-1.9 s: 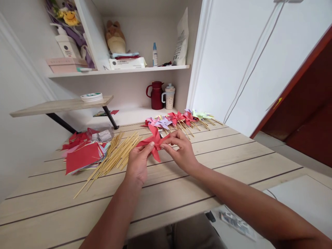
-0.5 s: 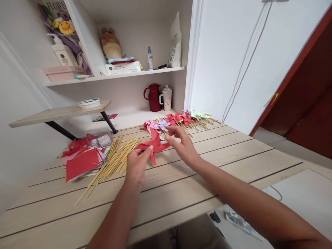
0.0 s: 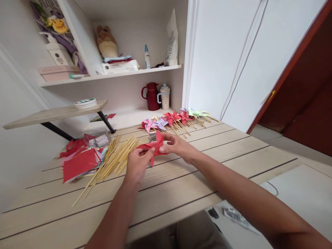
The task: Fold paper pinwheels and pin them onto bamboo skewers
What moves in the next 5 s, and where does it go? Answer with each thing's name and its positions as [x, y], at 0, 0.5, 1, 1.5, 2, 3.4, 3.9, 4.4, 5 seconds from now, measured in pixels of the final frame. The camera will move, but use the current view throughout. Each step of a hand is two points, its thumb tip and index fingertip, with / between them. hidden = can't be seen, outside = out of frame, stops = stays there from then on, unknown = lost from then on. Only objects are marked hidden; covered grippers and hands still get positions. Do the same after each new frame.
red paper pinwheel: [155, 146] [157, 147] [158, 146] [159, 144] [158, 145] [129, 141] stops
left hand: [156, 148]/[154, 147] [158, 150]/[156, 149] [158, 148]/[156, 148] [159, 148]/[155, 146] [159, 149]/[157, 150] [129, 142]/[125, 143] [128, 142]/[126, 143] [127, 142]/[127, 146] [130, 142]/[128, 145]
right hand: [158, 150]/[154, 137] [157, 152]/[157, 148] [157, 151]/[158, 150] [159, 147]/[160, 146] [158, 149]/[158, 148] [160, 143]/[159, 147] [153, 138]/[152, 140] [155, 138]/[153, 140] [155, 135]/[155, 137]

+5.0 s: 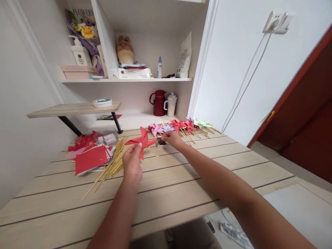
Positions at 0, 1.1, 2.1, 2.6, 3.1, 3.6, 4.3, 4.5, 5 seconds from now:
red paper pinwheel: [143, 141] [144, 142] [148, 143] [156, 146] stops
left hand: [143, 143]/[140, 145] [145, 143]/[142, 146] [150, 144]/[145, 147] [157, 148]/[153, 147] stops
right hand: [162, 139]/[162, 141] [163, 143]/[161, 144] [165, 160]/[166, 159] [166, 161]/[165, 163] [168, 164]/[167, 165] [167, 170]/[168, 168] [169, 160]/[169, 163] [167, 165]/[167, 164] [166, 162]/[166, 164]

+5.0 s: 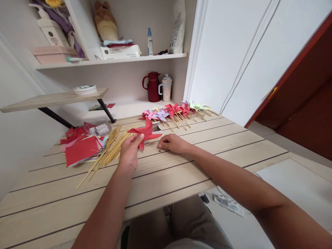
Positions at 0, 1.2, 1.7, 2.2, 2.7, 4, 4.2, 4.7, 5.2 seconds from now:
small metal thumbtack: [160, 151] hidden hidden hidden hidden hidden hidden [163, 136] [165, 135]
right hand: [159, 148]/[160, 150] [161, 141]/[161, 143] [166, 139]/[163, 138] [163, 141]/[163, 143] [167, 151]/[167, 152] [160, 146]/[158, 145] [160, 146]/[157, 144] [163, 136]/[164, 136] [166, 135]/[165, 134]

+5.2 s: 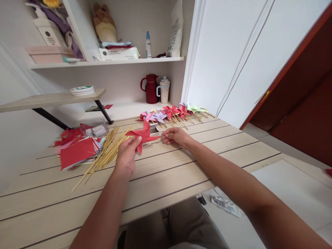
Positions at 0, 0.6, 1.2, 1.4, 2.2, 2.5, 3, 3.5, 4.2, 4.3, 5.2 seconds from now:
red paper pinwheel: [144, 134] [142, 135] [142, 135] [142, 135] [143, 135] [143, 135] [150, 134] [151, 132] [145, 134] [140, 135] [145, 136]
small metal thumbtack: [162, 136] [157, 139] [156, 140] [156, 140] [159, 138] [157, 138] [153, 139] [153, 139] [157, 136] [157, 138] [158, 156]
left hand: [145, 137]/[141, 139] [144, 137]/[140, 139] [143, 137]/[139, 139] [143, 137]/[139, 140] [143, 137]/[139, 139] [142, 136]/[140, 138] [149, 137]/[148, 138] [150, 136]/[148, 138] [144, 135]/[140, 137] [140, 135]/[137, 138] [143, 135]/[142, 134]
right hand: [164, 137]/[163, 136] [159, 143]/[156, 140] [158, 143]/[156, 143] [158, 143]/[156, 141] [159, 139]/[159, 141] [156, 138]/[157, 138] [153, 140]/[153, 141] [153, 138]/[154, 141] [157, 136]/[158, 137] [156, 143]/[157, 145] [151, 148]/[149, 142]

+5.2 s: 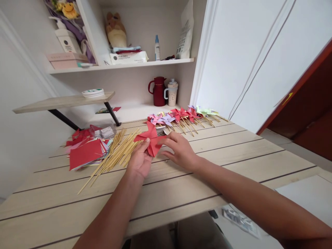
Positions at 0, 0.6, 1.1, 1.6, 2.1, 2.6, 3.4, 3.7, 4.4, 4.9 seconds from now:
red paper pinwheel: [153, 139] [156, 138] [159, 138] [160, 138] [160, 138] stops
left hand: [151, 138]/[150, 137] [158, 140]/[155, 141] [161, 141]/[156, 144] [162, 141]/[158, 143] [161, 140]/[157, 141] [161, 140]/[158, 140] [158, 137]/[159, 139] [164, 142]/[158, 141] [164, 143]/[160, 143] [162, 142]/[161, 142]
right hand: [159, 152]/[157, 146] [159, 144]/[160, 146] [160, 141]/[165, 144] [161, 142]/[166, 145] [163, 139]/[166, 138] [163, 145]/[160, 136] [165, 139]/[166, 138] [164, 141]/[163, 139] stops

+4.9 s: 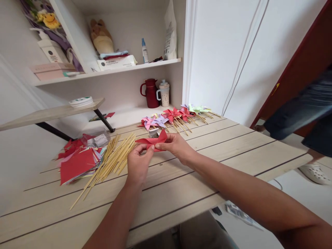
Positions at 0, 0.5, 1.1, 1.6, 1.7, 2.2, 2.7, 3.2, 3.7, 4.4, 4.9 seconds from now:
red paper pinwheel: [154, 142] [148, 140] [146, 140] [144, 140] [145, 140] [144, 140] [144, 141] [148, 141] [152, 141] [153, 141] [154, 142]
small metal thumbtack: [161, 164] [161, 164] [161, 164] [161, 165] [161, 165] [160, 164] [159, 162] [157, 146] stops
left hand: [154, 146]/[153, 146] [147, 143]/[146, 143] [144, 143]/[143, 143] [143, 143]/[143, 144] [143, 143]/[143, 144] [143, 143]/[143, 143] [143, 143]/[143, 144] [147, 144]/[147, 145] [150, 145]/[149, 147] [151, 145]/[150, 148] [152, 146]/[152, 149]
right hand: [154, 146]/[153, 143] [162, 134]/[163, 132] [163, 162]/[161, 162] [162, 168]/[162, 164] [162, 168]/[162, 165] [162, 168]/[160, 164] [160, 162]/[160, 163] [156, 146]/[158, 146] stops

